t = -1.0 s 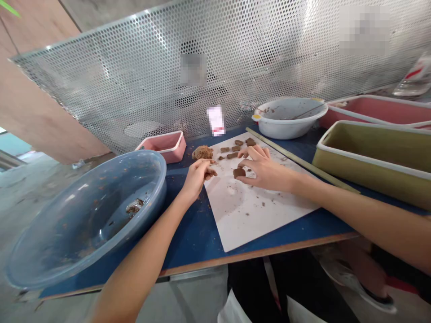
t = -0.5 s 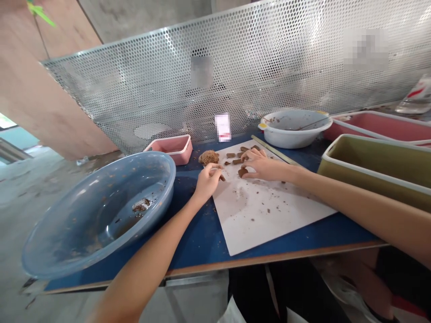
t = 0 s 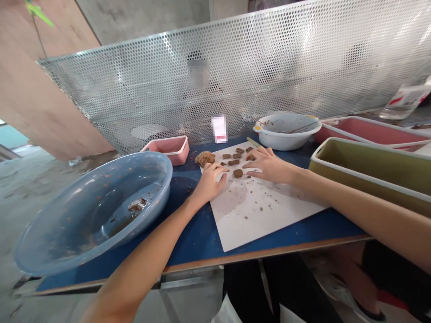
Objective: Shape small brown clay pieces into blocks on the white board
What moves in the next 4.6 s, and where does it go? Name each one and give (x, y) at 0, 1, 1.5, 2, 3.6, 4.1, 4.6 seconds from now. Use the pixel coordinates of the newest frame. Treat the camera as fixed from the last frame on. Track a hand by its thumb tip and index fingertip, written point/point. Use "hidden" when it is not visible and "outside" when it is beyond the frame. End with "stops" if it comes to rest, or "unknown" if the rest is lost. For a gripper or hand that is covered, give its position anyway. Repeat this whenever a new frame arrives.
left hand: (225, 174)/(230, 173) (237, 178)/(237, 164) (238, 177)/(236, 163) (238, 179)/(236, 164) (218, 176)/(230, 168) (218, 176)/(228, 167) (239, 180)/(231, 159)

